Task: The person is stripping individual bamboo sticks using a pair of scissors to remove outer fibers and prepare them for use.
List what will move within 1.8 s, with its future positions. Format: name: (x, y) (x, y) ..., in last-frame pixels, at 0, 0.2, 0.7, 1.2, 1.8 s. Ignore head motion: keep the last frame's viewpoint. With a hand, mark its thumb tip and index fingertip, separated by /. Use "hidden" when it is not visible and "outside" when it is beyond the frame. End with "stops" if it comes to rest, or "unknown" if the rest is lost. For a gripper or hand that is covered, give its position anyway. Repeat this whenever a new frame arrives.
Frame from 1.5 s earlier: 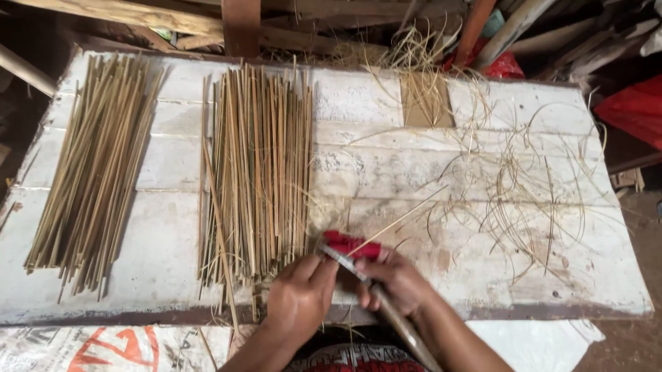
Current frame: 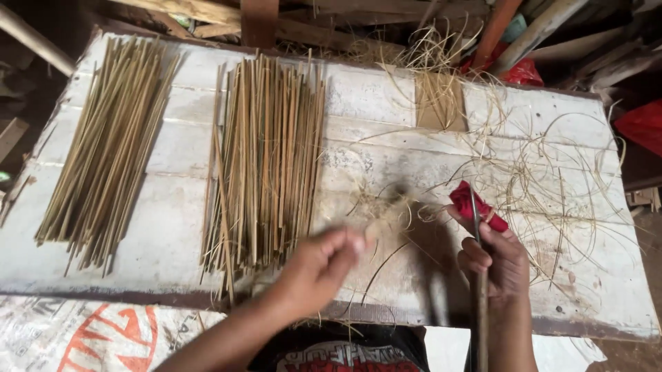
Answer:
thin bamboo stick: (378, 225) (311, 102) (287, 225) (399, 236) (396, 238)
long-handled knife: (480, 274) (454, 279) (442, 288) (442, 291) (435, 315)
left hand: (355, 251)/(366, 254) (320, 153)/(339, 155) (340, 223)/(343, 218) (350, 269)/(354, 247) (343, 282)/(347, 282)
right hand: (475, 232)/(466, 204) (451, 242)/(437, 210) (449, 233)/(414, 219) (432, 247)/(423, 234) (417, 244)/(406, 220)

